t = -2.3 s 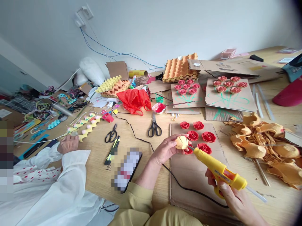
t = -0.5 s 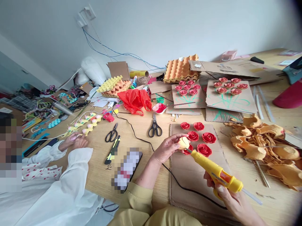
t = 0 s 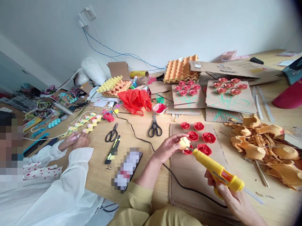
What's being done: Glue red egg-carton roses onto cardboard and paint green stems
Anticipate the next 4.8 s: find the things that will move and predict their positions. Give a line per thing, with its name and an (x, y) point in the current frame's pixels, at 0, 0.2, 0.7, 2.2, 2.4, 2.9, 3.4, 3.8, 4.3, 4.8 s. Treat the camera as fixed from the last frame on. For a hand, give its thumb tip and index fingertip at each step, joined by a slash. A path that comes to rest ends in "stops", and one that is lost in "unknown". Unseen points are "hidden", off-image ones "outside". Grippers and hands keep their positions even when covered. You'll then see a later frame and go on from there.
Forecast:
yellow hot glue gun: (218, 173) (217, 173) (217, 173) (218, 173) (219, 172) (216, 174) (214, 176) (231, 171) stops
red egg-carton rose: (184, 143) (184, 143) (184, 142) (182, 143) (182, 144) (182, 144) (181, 142) (175, 133) (179, 135) (180, 135)
left hand: (182, 145)/(188, 137) (182, 144)/(188, 136) (182, 145)/(187, 136) (176, 139)/(189, 140) (176, 139)/(189, 141) (176, 139)/(190, 141) (176, 138)/(186, 138) (179, 139)/(180, 128) (181, 141)/(184, 131) (181, 142)/(184, 131)
right hand: (215, 183)/(206, 179) (215, 184)/(206, 180) (215, 183)/(204, 181) (216, 183)/(206, 180) (216, 183)/(206, 180) (215, 184)/(205, 181) (213, 187)/(205, 183) (229, 182)/(213, 179) (228, 181)/(212, 178) (226, 180)/(209, 176)

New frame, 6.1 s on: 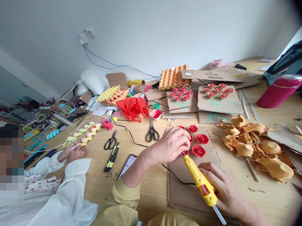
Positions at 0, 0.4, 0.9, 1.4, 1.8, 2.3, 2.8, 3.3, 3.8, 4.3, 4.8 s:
yellow hot glue gun: (201, 181) (200, 182) (194, 186) (197, 185) (207, 167) (207, 162) (206, 162) (209, 175) (202, 170) (231, 160) (228, 158)
left hand: (188, 147)/(187, 151) (167, 149)/(166, 150) (183, 161)/(185, 163) (158, 155)/(159, 160) (190, 167)/(189, 147) (193, 160)/(190, 150) (190, 154)/(191, 154) (184, 158)/(183, 166) (183, 166)/(183, 175) (173, 163)/(171, 169) (179, 162)/(175, 159)
right hand: (202, 185)/(195, 175) (202, 185)/(195, 174) (201, 187)/(191, 177) (200, 189)/(193, 180) (216, 174)/(195, 174) (217, 168)/(199, 176) (213, 166)/(200, 168) (205, 186)/(198, 186) (202, 180)/(190, 180) (228, 167)/(214, 164) (228, 165)/(212, 163)

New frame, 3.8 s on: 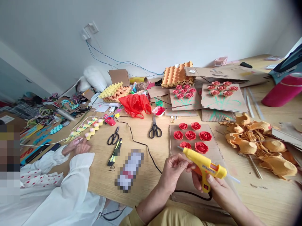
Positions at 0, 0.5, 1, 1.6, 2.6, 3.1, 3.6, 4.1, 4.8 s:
yellow hot glue gun: (205, 165) (235, 155) (232, 154) (234, 154) (231, 149) (229, 150) (235, 147) (224, 150) (241, 148)
small red egg-carton rose: (183, 126) (183, 126) (183, 126) (183, 126) (183, 126) (185, 125) (177, 119) (178, 125) (170, 135)
left hand: (187, 161)/(186, 169) (175, 158)/(174, 164) (182, 158)/(177, 155) (168, 150)/(168, 149) (177, 130)/(179, 128) (183, 130)/(188, 125) (180, 124)/(181, 116) (178, 128)/(179, 122) (172, 142)/(172, 136)
right hand: (205, 175)/(193, 174) (232, 161)/(217, 159) (232, 160)/(216, 158) (233, 159)/(217, 158) (230, 155)/(217, 150) (228, 157)/(212, 152) (234, 155)/(220, 147) (230, 157)/(213, 156) (244, 154)/(225, 147)

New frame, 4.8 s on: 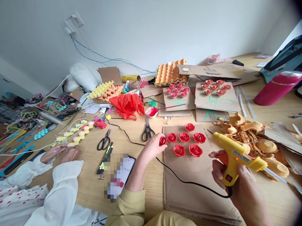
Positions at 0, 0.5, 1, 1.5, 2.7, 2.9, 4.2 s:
yellow hot glue gun: (236, 154) (238, 156) (243, 156) (240, 156) (242, 156) (243, 156) (239, 159)
red egg-carton rose: (190, 127) (190, 127) (190, 127) (198, 127) (200, 125) (198, 125) (189, 127)
left hand: (165, 145)/(166, 140) (165, 149)/(164, 140) (203, 144)/(202, 135) (202, 143)/(201, 137) (200, 130)/(203, 125) (197, 129)/(200, 127) (161, 148)/(165, 141)
right hand: (240, 162)/(219, 153) (243, 165)/(221, 155) (245, 166)/(223, 155) (242, 167)/(219, 155) (246, 166)/(223, 155) (246, 168)/(222, 155) (242, 168)/(219, 157)

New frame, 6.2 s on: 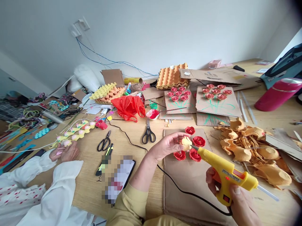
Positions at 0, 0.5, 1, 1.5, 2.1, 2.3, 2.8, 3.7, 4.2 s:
left hand: (186, 147)/(190, 137) (185, 148)/(190, 137) (184, 147)/(189, 136) (185, 146)/(189, 136) (185, 145)/(188, 136) (184, 144)/(188, 137) (182, 143)/(190, 137) (181, 148)/(189, 139) (183, 151)/(189, 139)
right hand: (231, 184)/(210, 182) (226, 185)/(209, 183) (224, 186)/(209, 183) (223, 186)/(208, 178) (225, 184)/(209, 176) (227, 184)/(209, 176) (225, 188)/(210, 182) stops

